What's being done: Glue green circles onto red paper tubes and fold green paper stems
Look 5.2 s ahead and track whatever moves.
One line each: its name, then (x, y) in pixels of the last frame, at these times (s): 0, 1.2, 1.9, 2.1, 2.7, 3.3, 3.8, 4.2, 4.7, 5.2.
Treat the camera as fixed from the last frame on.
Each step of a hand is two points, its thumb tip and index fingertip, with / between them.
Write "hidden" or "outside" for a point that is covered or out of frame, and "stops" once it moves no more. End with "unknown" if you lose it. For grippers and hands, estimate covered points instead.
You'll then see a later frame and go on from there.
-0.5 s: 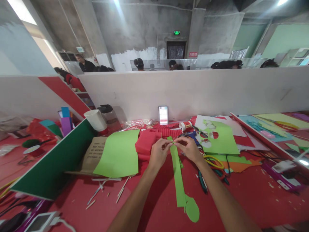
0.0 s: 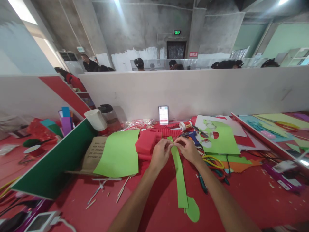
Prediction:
long green paper strip: (180, 175) (177, 174) (180, 174) (179, 173) (176, 170) (177, 171) (178, 171) (176, 171) (178, 169) (173, 171)

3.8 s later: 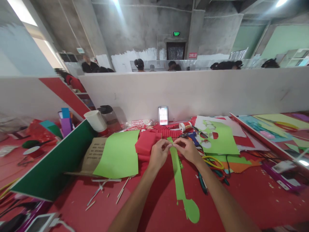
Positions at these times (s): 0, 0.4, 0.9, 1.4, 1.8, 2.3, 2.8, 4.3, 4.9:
long green paper strip: (178, 172) (176, 172) (178, 170) (173, 172) (178, 172) (178, 171) (177, 173) (176, 148) (174, 153)
green paper circle: (192, 211) (192, 211) (192, 211) (192, 211) (192, 211) (192, 211) (192, 211) (178, 183) (172, 179)
left hand: (171, 145)/(172, 146) (171, 145)/(172, 146) (173, 144)/(172, 144) (171, 144)/(172, 144) (172, 144)/(173, 144) (172, 144)/(173, 144) (172, 145)/(172, 147) (178, 191)/(176, 182) (173, 145)/(175, 146)
right hand: (174, 145)/(173, 146) (175, 146)/(173, 145) (175, 145)/(173, 145) (174, 145)/(172, 143) (175, 145)/(172, 143) (175, 144)/(172, 143) (174, 145)/(173, 146) (188, 135)/(188, 133) (186, 136)/(185, 139)

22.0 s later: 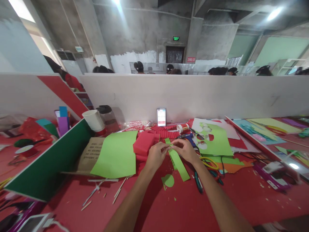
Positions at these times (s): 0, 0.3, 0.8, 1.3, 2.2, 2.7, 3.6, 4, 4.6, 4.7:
long green paper strip: (179, 164) (179, 164) (176, 167) (172, 164) (172, 164) (170, 167) (174, 162) stops

